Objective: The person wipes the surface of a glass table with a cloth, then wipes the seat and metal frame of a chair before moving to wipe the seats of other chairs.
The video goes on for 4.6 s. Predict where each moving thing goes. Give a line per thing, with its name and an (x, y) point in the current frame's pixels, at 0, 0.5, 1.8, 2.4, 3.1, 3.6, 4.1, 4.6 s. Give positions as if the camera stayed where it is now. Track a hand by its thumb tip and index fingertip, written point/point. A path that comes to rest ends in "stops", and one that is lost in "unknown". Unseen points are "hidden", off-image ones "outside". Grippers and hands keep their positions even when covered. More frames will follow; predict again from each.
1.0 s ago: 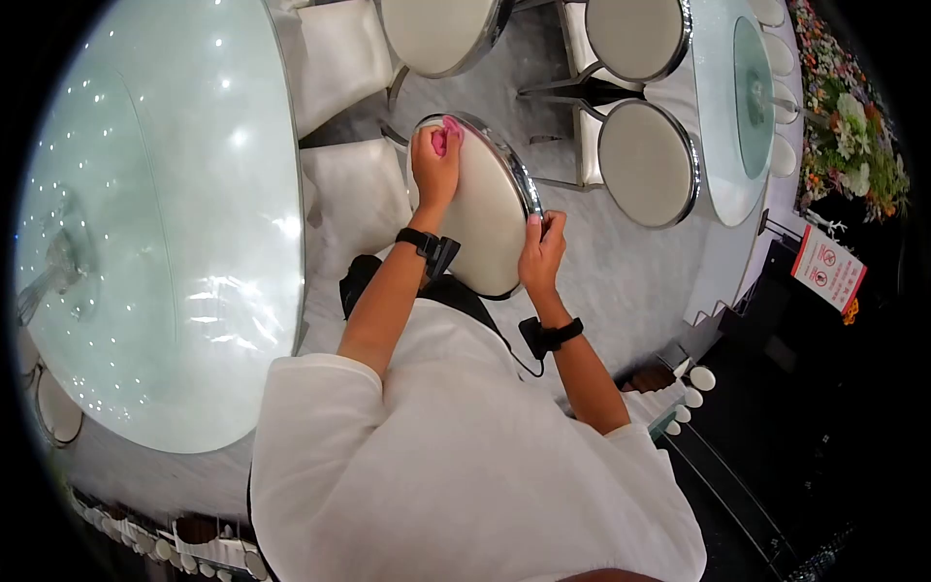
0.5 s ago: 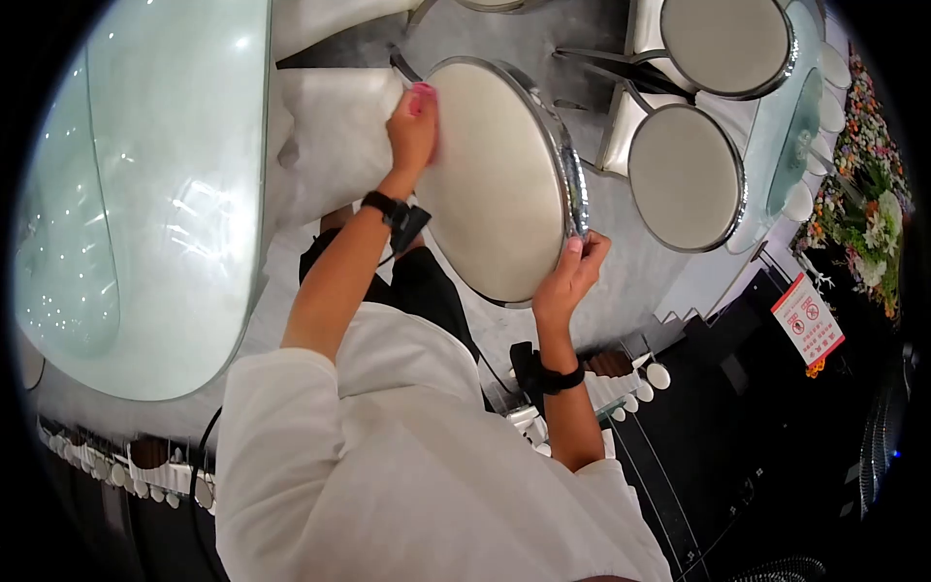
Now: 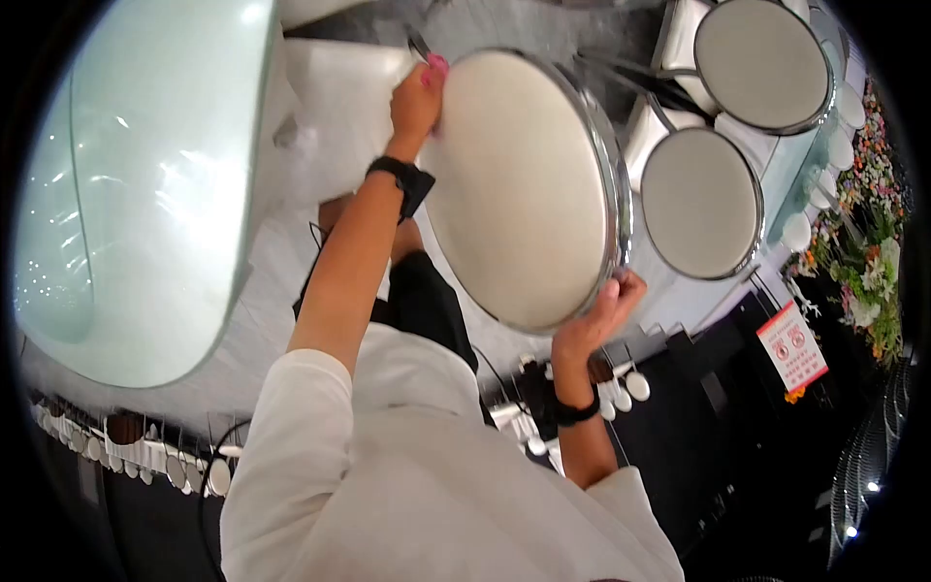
pink cloth: (433, 70) (511, 141) (449, 94) (431, 235) (489, 248) (678, 259) (629, 287) (581, 280)
left hand: (437, 63)/(429, 76) (514, 160)/(515, 137) (444, 95)/(429, 62) (445, 214)/(433, 202) (526, 216)/(531, 218) (642, 285)/(683, 224) (628, 291)/(673, 263) (571, 294)/(594, 264)
right hand: (613, 269)/(607, 259) (616, 266)/(608, 253) (621, 267)/(615, 259) (622, 272)/(615, 258) (628, 275)/(632, 278) (600, 300)/(645, 295) (586, 345)/(643, 332) (569, 360)/(594, 344)

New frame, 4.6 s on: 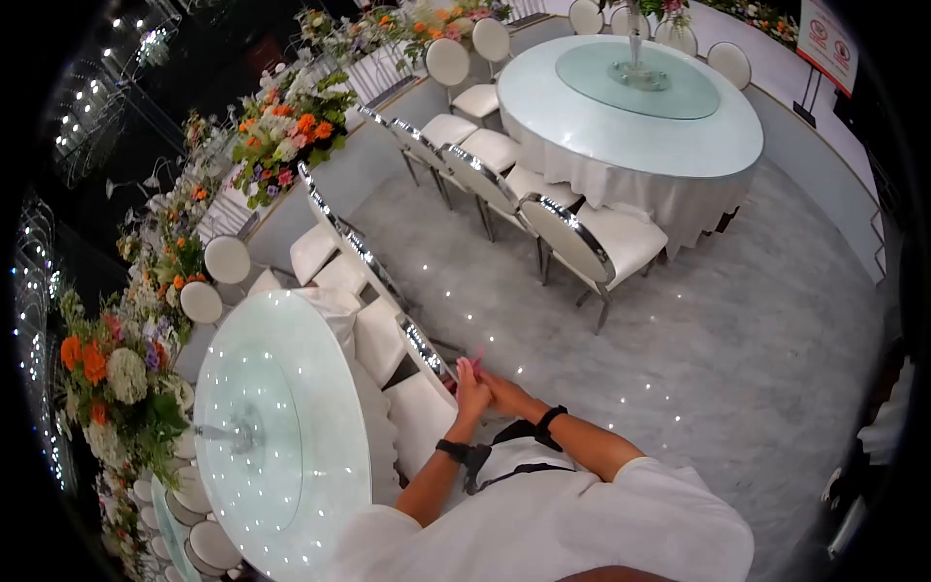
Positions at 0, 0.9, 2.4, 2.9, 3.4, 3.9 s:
pink cloth: (474, 370) (575, 226) (589, 238) (564, 219) (564, 213) (582, 244)
left hand: (484, 380)/(466, 358) (572, 231)/(556, 206) (586, 246)/(581, 246) (575, 221)/(550, 209) (572, 225)/(544, 209) (594, 252)/(583, 250)
right hand: (482, 401)/(478, 380) (584, 233)/(581, 215) (607, 231)/(584, 219) (575, 214)/(558, 209) (573, 211)/(553, 203) (570, 212)/(558, 214)

